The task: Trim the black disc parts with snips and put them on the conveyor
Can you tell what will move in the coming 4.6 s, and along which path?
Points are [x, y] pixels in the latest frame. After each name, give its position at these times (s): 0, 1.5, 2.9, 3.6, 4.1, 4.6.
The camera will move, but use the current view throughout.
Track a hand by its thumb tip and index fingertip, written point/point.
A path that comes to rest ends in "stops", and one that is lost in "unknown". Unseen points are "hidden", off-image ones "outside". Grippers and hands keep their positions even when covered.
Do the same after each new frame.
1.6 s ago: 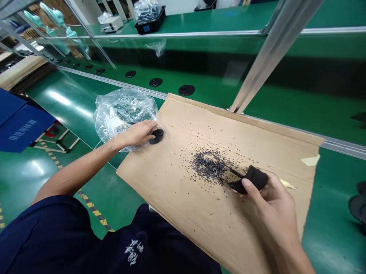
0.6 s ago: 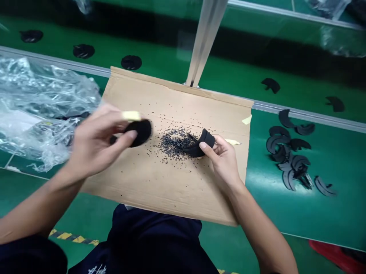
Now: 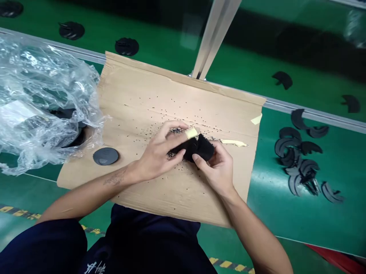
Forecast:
black round disc: [183, 148] [181, 152] [180, 162] [178, 165] [182, 155] [174, 149]
black crescent part: [202, 149] [200, 156] [191, 165] [184, 168] [191, 159] [184, 153]
left hand: [183, 147]/[198, 133] [192, 157]/[191, 145] [186, 164]/[190, 156] [189, 161]/[191, 162] [190, 166]/[197, 154] [187, 155]/[189, 145]
right hand: [191, 152]/[200, 149] [190, 155]/[195, 156] [187, 161]/[187, 164] [188, 164]/[187, 156] [194, 161]/[194, 156] [217, 152]/[221, 135]

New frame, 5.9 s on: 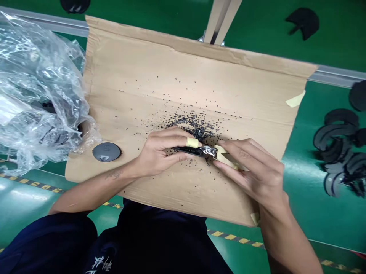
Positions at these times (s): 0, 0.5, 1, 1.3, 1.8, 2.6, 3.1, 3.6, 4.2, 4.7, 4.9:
yellow-handled snips: [221, 156] [222, 152] [230, 166] [224, 162] [244, 156] [227, 163] [232, 170] [272, 175] [256, 161] stops
black round disc: [185, 150] [185, 147] [188, 154] [189, 145] [185, 148] [191, 158] [193, 164] [162, 2] outside outside outside
black crescent part: [194, 152] [194, 148] [198, 157] [199, 149] [197, 154] [202, 165] [206, 171] [173, 2] outside outside outside
black round disc: [106, 151] [106, 151] [106, 151] [106, 151] [106, 151] [106, 151] [106, 151] [106, 151] [106, 151] [109, 149] [112, 145]
left hand: [196, 157]/[201, 144] [196, 151]/[202, 138] [197, 159]/[199, 144] [186, 145]/[197, 142] [187, 146]/[197, 140] [193, 155]/[203, 151] [196, 163]/[206, 156] outside/[163, 13] [125, 25]/[137, 21] [109, 155]/[112, 142] [123, 151]/[115, 144]
right hand: [215, 161]/[217, 141] [216, 155]/[218, 137] [215, 159]/[218, 149] [214, 156]/[217, 146] [224, 152]/[229, 138] [218, 156]/[217, 142] [218, 159]/[216, 148] [242, 163]/[250, 146] [290, 58]/[276, 50] unknown

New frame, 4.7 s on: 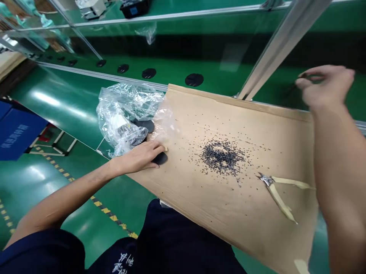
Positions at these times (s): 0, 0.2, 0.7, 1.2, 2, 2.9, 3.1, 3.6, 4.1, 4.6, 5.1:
black round disc: [160, 158] [168, 153] [229, 155] [228, 166] [226, 163] [228, 168] [224, 167] [230, 177] [232, 180] [225, 178] [223, 178]
black crescent part: [322, 95] [338, 98] [254, 171] [242, 176] [242, 175] [241, 177] [243, 180] [239, 187] [239, 189] [231, 190] [226, 189]
left hand: [158, 162]/[163, 153] [175, 159]/[171, 153] [236, 159]/[232, 146] [234, 167]/[237, 157] [232, 162]/[232, 156] [235, 168]/[238, 158] [238, 174]/[240, 165] [236, 180]/[244, 172] [236, 182]/[241, 175] [239, 180]/[240, 179] [241, 177]/[237, 180]

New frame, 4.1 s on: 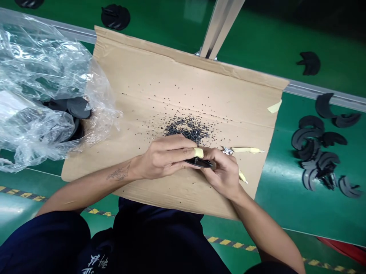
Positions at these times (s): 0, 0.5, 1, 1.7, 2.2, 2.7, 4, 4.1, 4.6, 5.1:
yellow-handled snips: [237, 155] [237, 155] [237, 155] [241, 151] [220, 146] [220, 148] [220, 163] [216, 171] [224, 153] [224, 155]
black round disc: [194, 161] [187, 162] [185, 162] [181, 146] [179, 137] [182, 140] [191, 149] [194, 152] [191, 146] [190, 150]
black crescent part: [205, 164] [197, 166] [193, 166] [196, 151] [191, 140] [192, 143] [197, 153] [199, 155] [201, 151] [203, 159]
left hand: [198, 164]/[203, 156] [200, 163]/[202, 161] [202, 159]/[200, 160] [198, 155]/[203, 143] [194, 145]/[197, 133] [195, 147]/[199, 136] [192, 148]/[202, 143] [189, 145]/[203, 144] [190, 149]/[199, 140] [191, 149]/[201, 146]
right hand: [195, 159]/[201, 163] [195, 160]/[193, 153] [199, 163]/[199, 161] [234, 158]/[242, 135] [214, 152]/[212, 128] [212, 153]/[214, 132] [208, 158]/[210, 149] [207, 165]/[209, 151] [213, 153]/[218, 134] [215, 154]/[219, 138]

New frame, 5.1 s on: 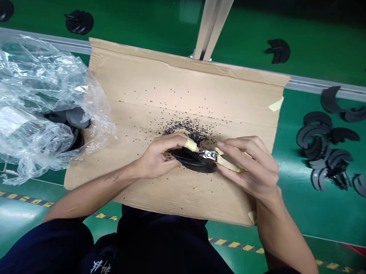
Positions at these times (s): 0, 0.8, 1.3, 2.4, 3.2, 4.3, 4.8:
yellow-handled snips: [222, 159] [219, 161] [229, 146] [233, 138] stops
black round disc: [186, 156] [186, 157] [185, 157] [196, 169] [158, 28] [126, 23] [126, 23]
black crescent part: [200, 164] [199, 165] [199, 168] [208, 180] [164, 25] [130, 21] [130, 21]
black round disc: hidden hidden hidden hidden hidden [77, 113] [32, 94]
clear plastic bag of discs: [49, 108] [49, 108] [49, 108] [49, 108] [49, 108] [49, 108] [6, 93]
left hand: [187, 154]/[197, 151] [191, 157]/[198, 151] [189, 155]/[196, 154] [192, 165]/[205, 165] [153, 23]/[160, 12] [81, 119]/[78, 109] [19, 93]/[30, 96]
right hand: [213, 158]/[215, 143] [212, 160]/[211, 147] [218, 148]/[221, 132] [210, 168]/[209, 170] [240, 153]/[246, 170] unknown

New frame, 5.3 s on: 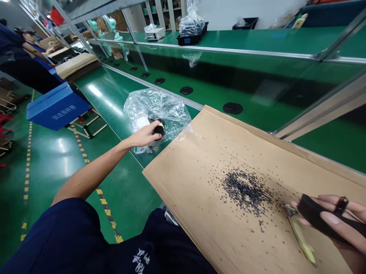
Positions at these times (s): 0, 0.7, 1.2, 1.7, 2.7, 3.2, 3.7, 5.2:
black round disc: [158, 131] [272, 213] [268, 216] [268, 217] [261, 215] [252, 217] [253, 225] [259, 222]
black crescent part: [326, 218] [267, 227] [270, 232] [269, 235] [260, 233] [252, 232] [253, 243] [252, 233]
left hand: [161, 130]/[160, 129] [259, 213]/[259, 217] [253, 218]/[256, 221] [251, 219]/[258, 223] [260, 219]/[276, 209] [259, 224]/[263, 216] [261, 231]/[267, 222] [271, 230]/[275, 233]
right hand: [312, 205]/[312, 197] [271, 223]/[262, 208] [279, 223]/[264, 211] [281, 224]/[266, 215] [262, 218]/[263, 222] [262, 227]/[262, 220] [256, 227]/[255, 220] [264, 231]/[272, 232]

